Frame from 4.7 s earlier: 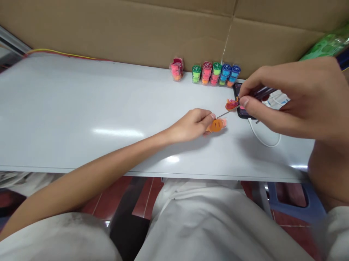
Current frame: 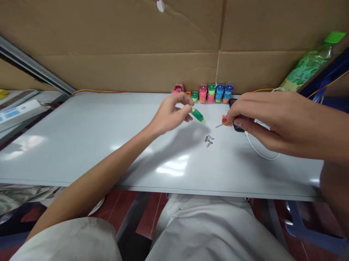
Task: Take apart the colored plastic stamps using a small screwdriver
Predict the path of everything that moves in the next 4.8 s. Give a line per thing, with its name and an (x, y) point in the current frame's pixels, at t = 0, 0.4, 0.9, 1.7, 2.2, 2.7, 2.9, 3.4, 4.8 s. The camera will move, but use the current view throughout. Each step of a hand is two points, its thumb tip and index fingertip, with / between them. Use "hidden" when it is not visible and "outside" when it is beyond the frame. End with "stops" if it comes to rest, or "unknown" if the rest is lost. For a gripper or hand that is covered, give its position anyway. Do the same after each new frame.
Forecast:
small screwdriver: (233, 121) (249, 151) (232, 146) (255, 140) (255, 142) (256, 143) (254, 142) (251, 142) (248, 138)
green plastic stamp: (197, 115) (204, 137) (202, 134) (197, 125) (199, 127) (201, 128) stops
left hand: (190, 108)/(192, 106) (205, 123)/(210, 125) (201, 121)/(204, 121) (196, 117)/(191, 117) (197, 118)/(192, 119) (198, 121)/(193, 121) (198, 121)/(193, 121) (198, 122)/(194, 122) (197, 125)/(195, 124)
right hand: (246, 123)/(228, 127) (214, 132)/(217, 130) (203, 137)/(209, 137) (224, 138)/(235, 133) (230, 140)/(234, 135) (233, 143)/(236, 137) (232, 139)/(233, 136) (233, 135)/(237, 137) (234, 131)/(236, 133)

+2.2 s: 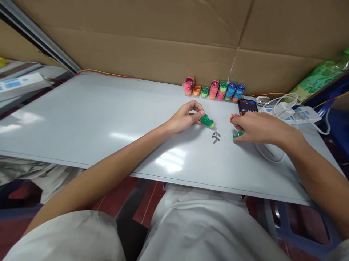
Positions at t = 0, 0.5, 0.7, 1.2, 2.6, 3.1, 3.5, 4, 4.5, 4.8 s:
small screwdriver: (263, 143) (263, 144) (262, 143) (258, 143) (255, 139) (245, 127) (239, 122) (237, 127) stops
green plastic stamp: (207, 122) (209, 123) (209, 123) (209, 124) (210, 124) (211, 127) (220, 140) stops
green oval stamp cap: (238, 135) (236, 133) (234, 133) (235, 131) (237, 128) (236, 130) (236, 130) (236, 130) (236, 130) hidden
left hand: (208, 113)/(202, 113) (208, 115)/(203, 115) (208, 115)/(203, 116) (209, 117)/(203, 117) (206, 119)/(204, 118) (208, 126)/(207, 118) (215, 143)/(218, 132) (214, 144)/(218, 134) stops
right hand: (237, 138)/(241, 134) (240, 142)/(243, 137) (239, 137)/(240, 135) (240, 134)/(244, 137) (242, 130)/(243, 133) (240, 125)/(237, 122) (237, 121)/(236, 122) (236, 126)/(233, 129) stops

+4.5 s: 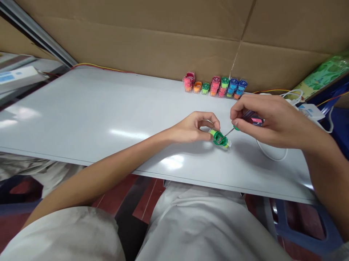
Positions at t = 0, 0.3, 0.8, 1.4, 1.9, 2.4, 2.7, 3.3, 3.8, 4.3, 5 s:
small screwdriver: (239, 123) (238, 124) (237, 127) (237, 141) (238, 143) (237, 143) (236, 142) (233, 142) (233, 141) (233, 135) (236, 139)
green plastic stamp: (220, 139) (219, 140) (218, 142) (219, 153) (221, 154) stops
left hand: (215, 142)/(219, 132) (214, 142)/(218, 132) (213, 143)/(219, 135) (213, 157)/(224, 156) (217, 158)/(224, 160) (217, 158)/(225, 159) (216, 157)/(223, 158) (216, 158)/(222, 157) (217, 158)/(225, 156) (226, 153)/(225, 156) (225, 154)/(229, 154)
right hand: (237, 123)/(235, 126) (237, 124)/(235, 127) (235, 127)/(233, 131) (236, 140)/(235, 145) (237, 143)/(240, 150) (237, 143)/(237, 149) (235, 143)/(233, 148) (234, 146)/(235, 148) (233, 142)/(230, 141) (229, 139)/(232, 135) (254, 141)/(241, 152)

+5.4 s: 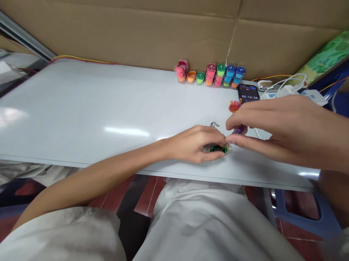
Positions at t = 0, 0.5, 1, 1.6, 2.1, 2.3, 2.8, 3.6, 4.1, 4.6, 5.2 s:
small screwdriver: (235, 133) (232, 137) (230, 139) (230, 139) (230, 140) (231, 140) (234, 137) (244, 115) (244, 110) (239, 111) (234, 111)
green plastic stamp: (218, 149) (218, 149) (217, 149) (218, 149) (217, 149) (218, 149) (220, 146) (217, 124) (209, 115) (218, 120) (218, 120)
left hand: (223, 156)/(225, 151) (216, 155)/(227, 155) (216, 153)/(226, 154) (216, 153)/(225, 154) (215, 153)/(225, 153) (215, 153)/(226, 153) (217, 152)/(228, 148) (219, 118)/(220, 118) (203, 114)/(212, 113) (215, 111)/(218, 118) (219, 104)/(218, 122)
right hand: (235, 141)/(234, 137) (248, 143)/(229, 150) (233, 142)/(231, 145) (234, 147)/(232, 148) (232, 144)/(232, 144) (233, 145)/(232, 147) (240, 143)/(234, 146) (245, 116)/(237, 120) (247, 110)/(240, 114) (240, 111)/(230, 118) (240, 110)/(231, 120)

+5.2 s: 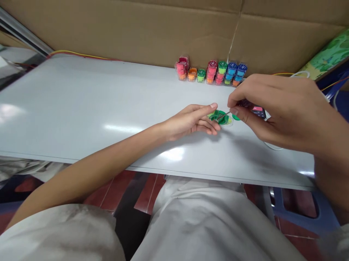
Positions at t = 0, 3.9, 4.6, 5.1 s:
small screwdriver: (237, 107) hidden (250, 113) (249, 118)
green plastic stamp: (220, 117) (196, 82) (193, 70) (193, 70)
left hand: (221, 101)/(219, 119) (188, 91)/(194, 86) (189, 76)/(192, 70) (200, 86)/(201, 83)

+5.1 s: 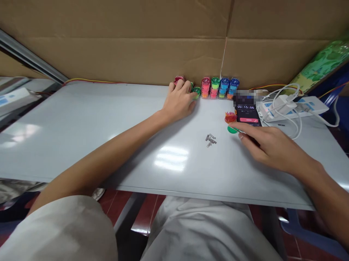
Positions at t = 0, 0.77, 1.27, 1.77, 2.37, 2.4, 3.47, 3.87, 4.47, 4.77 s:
small screwdriver: (243, 133) (234, 141) (234, 147) (277, 102) (278, 103) (278, 103) (236, 136) (231, 138) stops
green plastic stamp: (196, 92) (211, 136) (220, 150) (266, 115) (265, 117) (265, 117) (219, 143) (213, 131) (214, 129) (216, 127)
green oval stamp cap: hidden hidden hidden (224, 132) (232, 126) stops
left hand: (195, 102)/(196, 99) (214, 145)/(210, 133) (222, 168)/(214, 144) (227, 136)/(225, 132) (234, 132)/(232, 126) (234, 132)/(232, 126) (230, 148)/(225, 149) (217, 133)/(222, 125) (214, 129)/(224, 120) (219, 134)/(223, 114)
right hand: (243, 138)/(230, 126) (234, 146)/(219, 132) (223, 160)/(223, 154) (262, 116)/(273, 116) (262, 119)/(276, 117) (262, 119)/(276, 117) (230, 146)/(226, 135) (237, 144)/(221, 132) (238, 143)/(220, 132) (238, 140)/(223, 132)

